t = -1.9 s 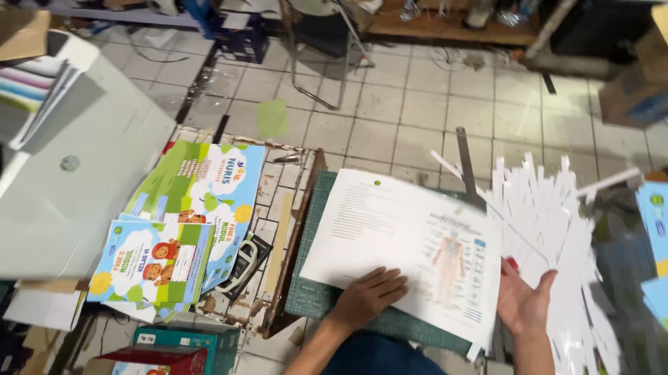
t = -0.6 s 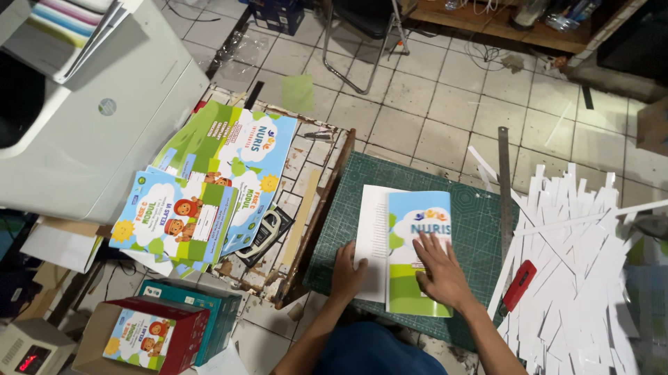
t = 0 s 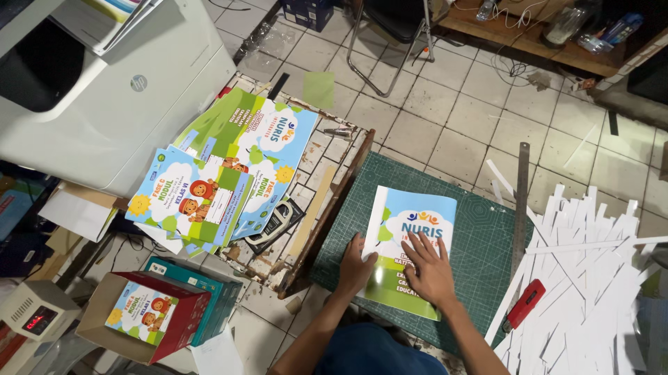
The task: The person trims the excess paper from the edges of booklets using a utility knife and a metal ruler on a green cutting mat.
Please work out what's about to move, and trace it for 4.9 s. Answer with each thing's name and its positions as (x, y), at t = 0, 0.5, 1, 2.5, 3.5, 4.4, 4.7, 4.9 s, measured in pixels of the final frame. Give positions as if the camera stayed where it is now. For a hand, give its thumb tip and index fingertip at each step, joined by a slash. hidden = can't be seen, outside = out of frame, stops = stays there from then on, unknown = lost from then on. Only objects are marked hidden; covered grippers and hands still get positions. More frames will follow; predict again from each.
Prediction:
blue and green NURIS booklet: (408, 252) (406, 250) (405, 249) (403, 255) (403, 253) (397, 247) stops
left hand: (375, 255)/(358, 233) (375, 254)/(359, 234) (376, 252)/(358, 232) (407, 303)/(375, 255) (397, 292)/(375, 253) (414, 304)/(418, 260) (427, 304)/(421, 256) (424, 299)/(419, 254)
right hand: (409, 269)/(405, 242) (399, 265)/(395, 239) (397, 266)/(395, 239) (414, 212)/(441, 191) (406, 262)/(426, 240) (446, 255)/(447, 243) (522, 300)/(557, 306) (516, 303)/(537, 301)

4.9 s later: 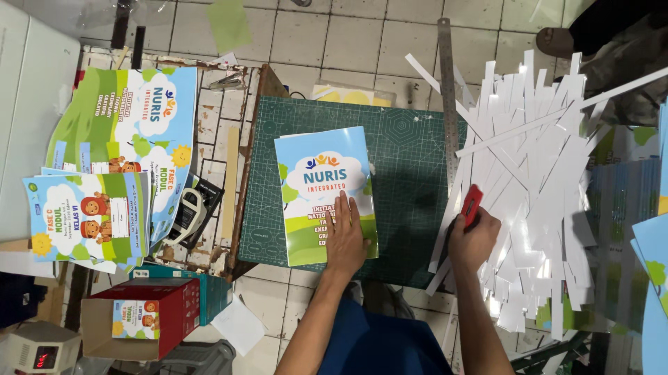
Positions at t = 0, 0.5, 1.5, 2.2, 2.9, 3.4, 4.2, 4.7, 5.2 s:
red utility knife: (470, 208) (397, 239) (377, 217) (367, 151) (381, 101) (365, 118) (364, 147) (375, 190) (379, 219)
left hand: (370, 240)/(350, 198) (371, 239)/(355, 198) (358, 213)/(352, 186) (356, 212)/(351, 182) (365, 183)/(357, 162) (360, 171)/(355, 144) (349, 164)/(346, 137) stops
right hand: (461, 216)/(482, 207) (397, 241)/(400, 235) (385, 228)/(377, 210) (372, 155)/(371, 147) (379, 100)/(385, 92) (366, 120)/(366, 109) (366, 149)/(363, 138) (380, 196)/(375, 185) (386, 230)/(376, 214)

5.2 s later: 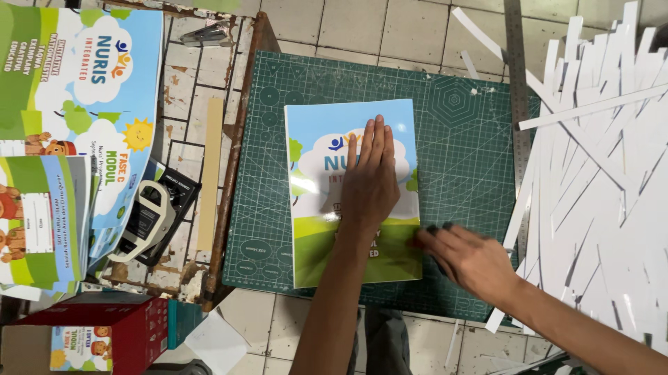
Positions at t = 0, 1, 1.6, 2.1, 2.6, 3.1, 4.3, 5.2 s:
blue and green NURIS booklet: (354, 193) (353, 188) (383, 283) (367, 202) (348, 198) (338, 206) (334, 204) (331, 195)
red utility knife: (423, 241) (426, 261) (467, 288) (533, 291) (454, 264) (402, 199) (371, 101) (380, 148)
left hand: (383, 163)/(384, 127) (383, 164)/(387, 152) (367, 327)/(394, 313) (378, 158)/(382, 107) (401, 234)/(379, 208) (391, 244)/(361, 204) (386, 241)/(357, 200) (383, 239)/(355, 197)
right hand: (431, 256)/(419, 234) (412, 265)/(429, 253) (450, 294)/(449, 292) (533, 273)/(516, 269) (454, 266)/(449, 250) (408, 209)/(400, 196) (372, 100)/(367, 84) (385, 155)/(376, 140)

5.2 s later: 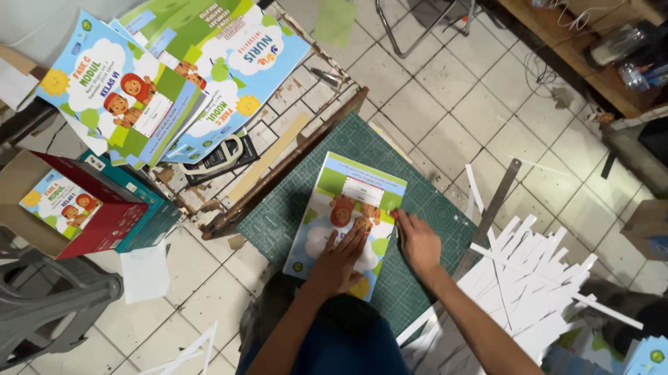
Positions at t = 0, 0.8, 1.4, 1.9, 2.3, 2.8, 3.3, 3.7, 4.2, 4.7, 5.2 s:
blue and green NURIS booklet: (347, 225) (345, 226) (349, 214) (348, 216) (348, 218) (350, 211) (350, 212) (350, 207) (351, 213) (363, 216) (341, 254)
red utility knife: (399, 217) (414, 175) (387, 226) (375, 260) (373, 301) (373, 288) (389, 247) (414, 163) (390, 233) (390, 309) (445, 281)
left hand: (361, 279)/(364, 237) (361, 278)/(363, 234) (357, 258)/(365, 225) (356, 260)/(364, 226) (356, 258)/(365, 228) (356, 260)/(364, 227) (355, 259)/(364, 225) (357, 255)/(363, 222) (356, 256)/(363, 225) (393, 270)/(380, 231) (333, 283)/(342, 269)
right hand: (399, 223)/(399, 210) (413, 179)/(415, 168) (390, 235)/(388, 221) (379, 274)/(372, 258) (375, 316)/(363, 293) (378, 303)/(366, 283) (392, 256)/(385, 241) (422, 172)/(417, 154) (395, 244)/(386, 231) (395, 335)/(382, 312) (434, 292)/(455, 268)

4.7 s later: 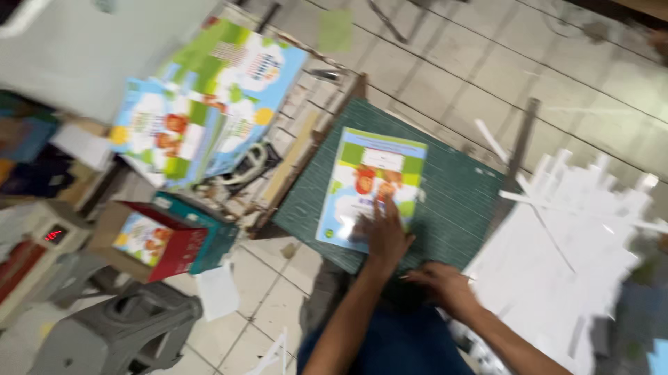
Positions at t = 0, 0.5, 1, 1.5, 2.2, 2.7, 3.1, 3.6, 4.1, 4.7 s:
blue and green NURIS booklet: (372, 192) (354, 221) (393, 196) (247, 171) (201, 152) (182, 149) (184, 138) (174, 126) stops
red utility knife: (420, 276) (467, 239) (467, 239) (467, 239) (467, 239) (467, 239) (467, 239) (467, 239) (467, 239) (485, 251)
blue and green NURIS booklet: (230, 96) (230, 96) (230, 96) (230, 96) (230, 96) (222, 99) (241, 79) (239, 71) (305, 152) (313, 154)
stack of folded booklets: (167, 131) (167, 131) (167, 131) (167, 131) (167, 131) (177, 144) (188, 137) (185, 131) stops
left hand: (412, 236)/(392, 203) (350, 251)/(358, 239) (313, 242)/(319, 243) (198, 180)/(200, 168) (196, 167)/(192, 170) (179, 160)/(181, 161) (172, 163)/(174, 170) (199, 146)/(183, 133) (260, 198)/(271, 178) (296, 206)/(298, 193)
right hand: (426, 296)/(409, 276) (450, 245)/(465, 219) (384, 216)/(389, 205) (269, 169)/(277, 162) (287, 167)/(292, 163) (272, 109)/(285, 119) (286, 100)/(295, 96) (303, 96)/(303, 87) (380, 203)/(388, 178) (487, 248)/(500, 248)

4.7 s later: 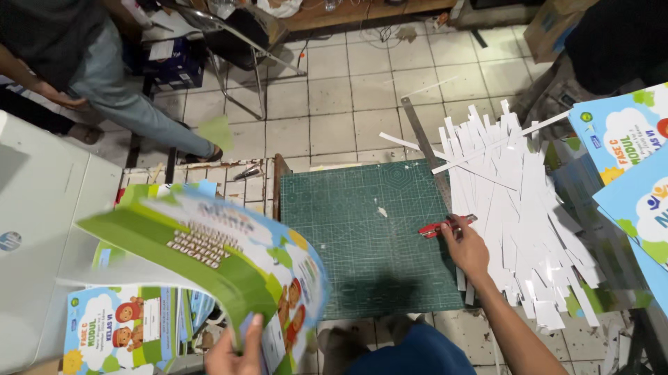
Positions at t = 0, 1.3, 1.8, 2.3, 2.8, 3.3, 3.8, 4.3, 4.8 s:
blue and green NURIS booklet: (235, 266) (369, 224) (337, 237) (322, 251) (315, 255) stops
left hand: (257, 319)/(252, 305) (336, 274)/(309, 256) (317, 268)/(292, 258) (312, 271)/(286, 266) (311, 270)/(285, 266) (301, 264)/(286, 266) (301, 262)/(280, 264) (302, 262)/(283, 263) (319, 266)/(284, 261)
right hand: (442, 226)/(452, 217) (444, 221)/(441, 203) (374, 255)/(360, 223) (346, 258)/(332, 230) (329, 266)/(317, 239) (323, 270)/(311, 242) stops

